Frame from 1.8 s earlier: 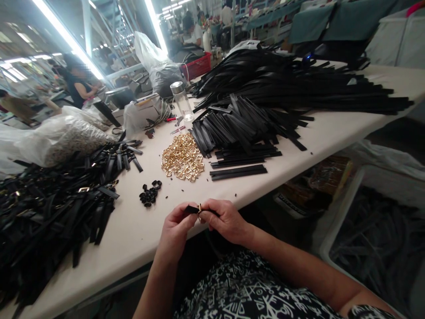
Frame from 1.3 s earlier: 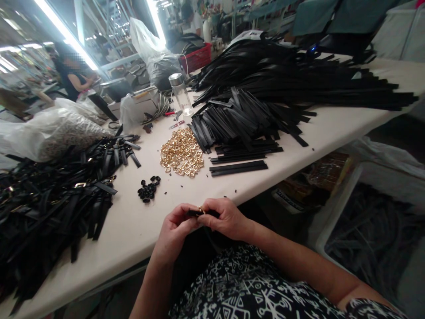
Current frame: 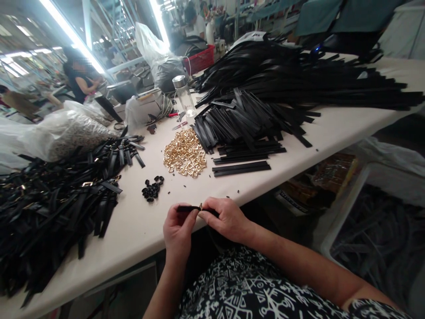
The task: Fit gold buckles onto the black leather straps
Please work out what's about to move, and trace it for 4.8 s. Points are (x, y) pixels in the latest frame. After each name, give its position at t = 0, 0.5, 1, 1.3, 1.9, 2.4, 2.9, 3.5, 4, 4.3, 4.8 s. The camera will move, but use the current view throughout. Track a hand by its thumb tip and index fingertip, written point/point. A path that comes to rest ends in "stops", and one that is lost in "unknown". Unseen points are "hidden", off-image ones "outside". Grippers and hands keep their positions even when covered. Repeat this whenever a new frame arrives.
black leather strap with buckle: (201, 209) (206, 236) (199, 219) (194, 220) (195, 224) (188, 188) (190, 177) (189, 169) (186, 172) (184, 176) (180, 185)
gold buckle: (201, 207) (202, 212) (203, 217) (199, 215) (197, 215) (187, 199) (192, 195) hidden hidden hidden hidden
small black keeper loop: hidden hidden hidden hidden hidden hidden hidden hidden (171, 175) (186, 189) (188, 197)
left hand: (196, 211)/(190, 209) (203, 228)/(203, 213) (191, 221)/(192, 210) (193, 217)/(197, 205) (199, 219)/(197, 215) (187, 200)/(187, 201) (194, 197)/(193, 197) (161, 176)/(160, 180) (170, 179)/(171, 181) (184, 191)/(184, 192) (189, 202)/(186, 194)
right hand: (201, 214)/(204, 217) (203, 227)/(208, 230) (205, 217)/(208, 220) (201, 216)/(203, 219) (201, 216)/(209, 216) (193, 193)/(199, 192) (190, 196)/(187, 195) (196, 188)/(199, 191) (195, 187)/(200, 190) (191, 191)/(197, 194) (195, 202)/(200, 205)

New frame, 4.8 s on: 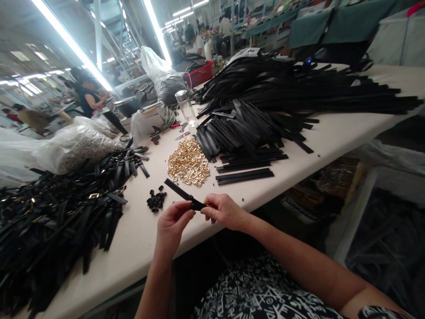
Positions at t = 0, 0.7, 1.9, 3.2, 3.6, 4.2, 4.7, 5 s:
black leather strap with buckle: (185, 195) (189, 198) (179, 208) (179, 206) hidden hidden hidden hidden
small black keeper loop: (193, 206) (200, 212) (196, 211) hidden hidden hidden hidden hidden
left hand: (194, 212)/(191, 204) (201, 215)/(199, 209) (201, 213)/(199, 208) (185, 203)/(189, 207) (88, 161)/(92, 165) (168, 223)/(163, 211) (184, 230)/(182, 220) (185, 230)/(183, 222)
right hand: (200, 211)/(205, 214) (203, 216)/(197, 219) (202, 215)/(204, 219) unknown

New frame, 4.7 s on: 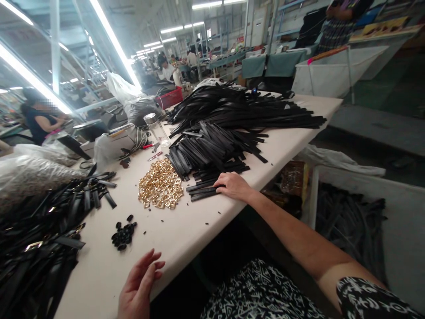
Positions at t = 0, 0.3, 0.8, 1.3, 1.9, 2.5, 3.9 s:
plain black leather strap: (210, 191) (207, 188) (180, 216) (179, 251) (181, 255) (189, 243) (183, 223)
left hand: (154, 264)/(153, 252) (155, 263)/(155, 253) (166, 238)/(161, 226) (164, 251)/(163, 249) (176, 257)/(174, 247) (163, 265)/(175, 274) (124, 234)/(127, 234)
right hand: (217, 190)/(215, 187) (215, 185)/(216, 187) (197, 208)/(193, 208) (188, 255)/(182, 246) (188, 257)/(185, 258) (193, 250)/(191, 246) (191, 223)/(194, 227)

